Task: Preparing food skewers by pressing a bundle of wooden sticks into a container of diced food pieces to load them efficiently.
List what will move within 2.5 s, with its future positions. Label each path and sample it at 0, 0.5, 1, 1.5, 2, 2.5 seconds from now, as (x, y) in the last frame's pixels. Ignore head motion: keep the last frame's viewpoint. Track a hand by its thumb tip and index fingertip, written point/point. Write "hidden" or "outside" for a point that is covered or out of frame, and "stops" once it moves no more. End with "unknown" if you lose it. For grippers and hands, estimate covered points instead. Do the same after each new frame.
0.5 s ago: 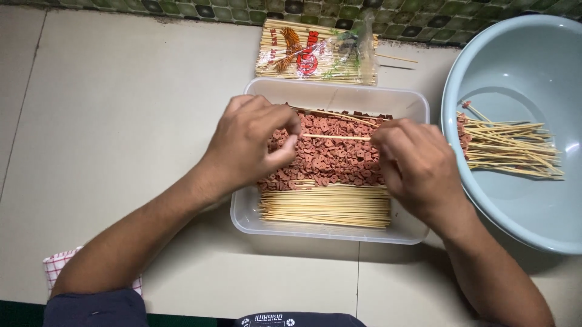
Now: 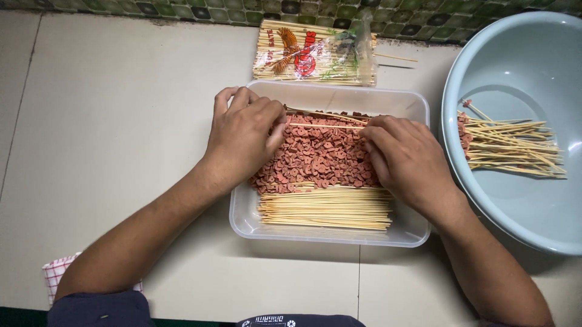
wooden skewer: (327, 126) (327, 117) stops
left hand: (278, 124)/(278, 123) (276, 119)/(277, 117) (276, 121)/(276, 114) (282, 116)/(287, 104) (312, 187)/(321, 179) (310, 188)/(311, 184)
right hand: (370, 145)/(363, 137) (364, 150)/(357, 124) (362, 157)/(355, 126) (361, 154)/(354, 125) (344, 177)/(332, 160) (343, 192)/(340, 191)

